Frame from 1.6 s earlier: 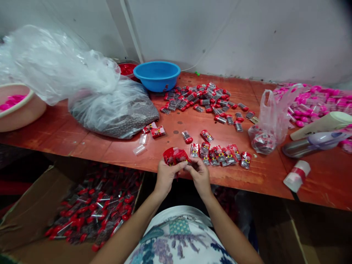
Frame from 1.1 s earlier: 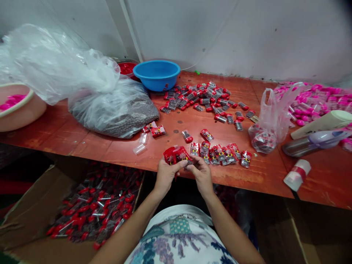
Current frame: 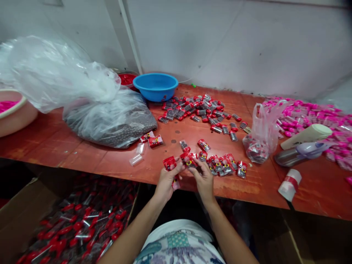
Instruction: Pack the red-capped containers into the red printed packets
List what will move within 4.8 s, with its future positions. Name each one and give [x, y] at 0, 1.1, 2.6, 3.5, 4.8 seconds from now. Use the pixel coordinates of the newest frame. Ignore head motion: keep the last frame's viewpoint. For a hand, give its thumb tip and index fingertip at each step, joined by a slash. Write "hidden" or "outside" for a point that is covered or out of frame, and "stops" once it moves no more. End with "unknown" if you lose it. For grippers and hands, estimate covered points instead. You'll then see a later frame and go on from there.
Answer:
stack of red printed packets: [170, 164] [144, 152] [163, 165] [169, 176] [166, 170]
red-capped container: [190, 160] [206, 145] stops
red-capped container: hidden [167, 127] [228, 254] [191, 171] [184, 178]
left hand: [182, 164]/[180, 163] [151, 150]/[149, 147] [172, 169]/[170, 162] [172, 170]/[175, 168] [176, 166]/[174, 166]
right hand: [193, 169]/[195, 159] [168, 127]/[164, 125] [201, 231]/[184, 222] [182, 175]/[187, 171] [182, 183]/[184, 168]

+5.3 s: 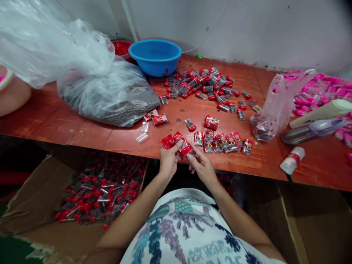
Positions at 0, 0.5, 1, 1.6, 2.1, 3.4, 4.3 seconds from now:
red-capped container: [189, 153] [194, 153] [193, 151] [195, 153] [196, 153] [191, 146] [199, 137]
left hand: [184, 142]/[180, 142] [186, 145]/[182, 143] [190, 149]/[185, 145] [188, 148]/[184, 143] [189, 149]/[181, 135] [190, 148]/[186, 144] [186, 147]/[182, 138]
right hand: [189, 156]/[190, 144] [191, 154]/[194, 148] [194, 153]/[196, 149] [191, 154]/[194, 149] [190, 156]/[194, 150] [193, 152]/[193, 141] [203, 142]/[204, 134]

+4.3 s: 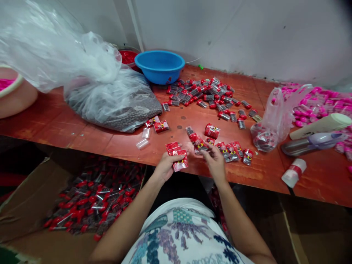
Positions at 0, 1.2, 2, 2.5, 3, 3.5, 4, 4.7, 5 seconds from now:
stack of red printed packets: [177, 154] [140, 137] [146, 140] [159, 145] [161, 147] [158, 149] [156, 148] [157, 146] [160, 146]
red-capped container: [165, 107] [163, 106] [177, 134] [179, 149] [185, 148] [180, 151] [179, 152] stops
left hand: [186, 156]/[183, 146] [148, 131]/[144, 131] [152, 135]/[148, 134] [167, 138]/[163, 139] [169, 141]/[166, 140] [167, 142]/[165, 142] [165, 142]/[162, 141] [171, 147]/[167, 145] [174, 150]/[171, 146]
right hand: [203, 151]/[205, 142] [165, 112]/[166, 111] [178, 136]/[176, 129] [185, 150]/[186, 147] [190, 152]/[193, 147] [186, 154]/[191, 150] [184, 156]/[189, 153] [181, 159]/[184, 152] [183, 158]/[185, 152]

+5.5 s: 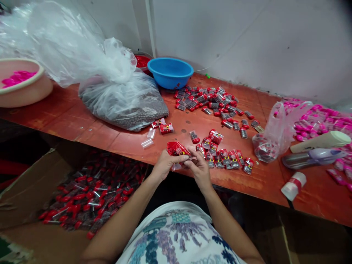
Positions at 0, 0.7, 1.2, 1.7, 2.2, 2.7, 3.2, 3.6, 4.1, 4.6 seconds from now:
stack of red printed packets: [175, 150] [170, 144] [150, 133] [153, 138] [165, 143] [167, 145] [169, 144] [171, 145] [175, 147] [176, 149]
red-capped container: hidden hidden [177, 105] [177, 124] [185, 148] [189, 151] stops
left hand: [188, 158]/[187, 153] [178, 144]/[176, 142] [157, 129]/[154, 131] [159, 132]/[156, 134] [173, 139]/[170, 139] [175, 141]/[172, 141] [179, 144]/[175, 143] [184, 152]/[179, 146] [186, 156]/[185, 149] [188, 156]/[187, 151]
right hand: [186, 162]/[188, 150] [185, 148]/[186, 142] [179, 112]/[176, 107] [177, 128]/[176, 125] [184, 153]/[183, 145] [189, 157]/[188, 148] [186, 159]/[184, 150] [187, 161]/[184, 150] [188, 160]/[189, 148] [189, 157]/[188, 149]

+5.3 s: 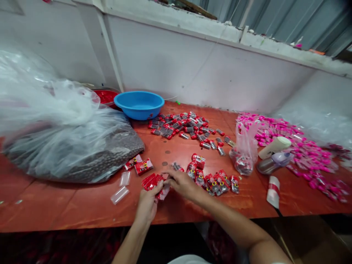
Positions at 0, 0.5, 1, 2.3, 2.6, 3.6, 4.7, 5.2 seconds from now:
stack of red printed packets: [155, 184] [151, 186] [146, 189] [159, 201] [160, 201] [161, 197] [169, 191] [170, 191]
red-capped container: hidden [193, 145] [171, 151] [182, 200] [183, 197] [184, 200] [189, 194] [189, 192]
left hand: [166, 182]/[161, 178] [160, 181]/[156, 181] [155, 184]/[151, 181] [167, 191]/[164, 191] [169, 194]/[166, 193] [179, 203]/[171, 192] [187, 199]/[181, 195] [188, 197]/[182, 195]
right hand: [169, 177]/[162, 170] [193, 148]/[192, 145] [168, 156]/[166, 154] [182, 204]/[178, 189] [182, 203]/[181, 190] [184, 207]/[183, 197] [189, 204]/[188, 188] [187, 203]/[186, 187]

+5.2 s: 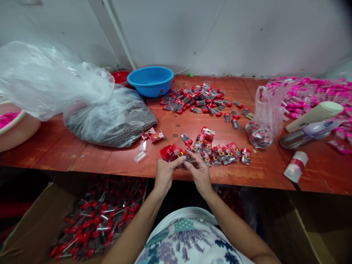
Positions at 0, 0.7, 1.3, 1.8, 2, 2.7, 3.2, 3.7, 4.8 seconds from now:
stack of red printed packets: [169, 153] [176, 153] [184, 155] [189, 149] [192, 145] [181, 149] [179, 151] stops
red-capped container: [188, 155] [193, 158] [198, 158] [213, 146] [207, 144] hidden hidden hidden hidden
red-capped container: [235, 124] [235, 124] [235, 124] [235, 124] [235, 124] [230, 123] [198, 153] [194, 158] [197, 159]
left hand: [185, 159]/[180, 157] [190, 158]/[186, 157] [199, 161]/[196, 159] [199, 149]/[195, 141] [203, 146]/[199, 141] [186, 145]/[185, 145] [184, 146]/[182, 145] [184, 150]/[181, 147] [192, 156]/[187, 150]
right hand: [185, 163]/[186, 152] [196, 165]/[194, 153] [200, 164]/[199, 154] [207, 152]/[211, 144] [205, 149]/[203, 143] [230, 125]/[230, 122] [197, 158]/[194, 150] [193, 163]/[192, 153] [196, 163]/[194, 154]

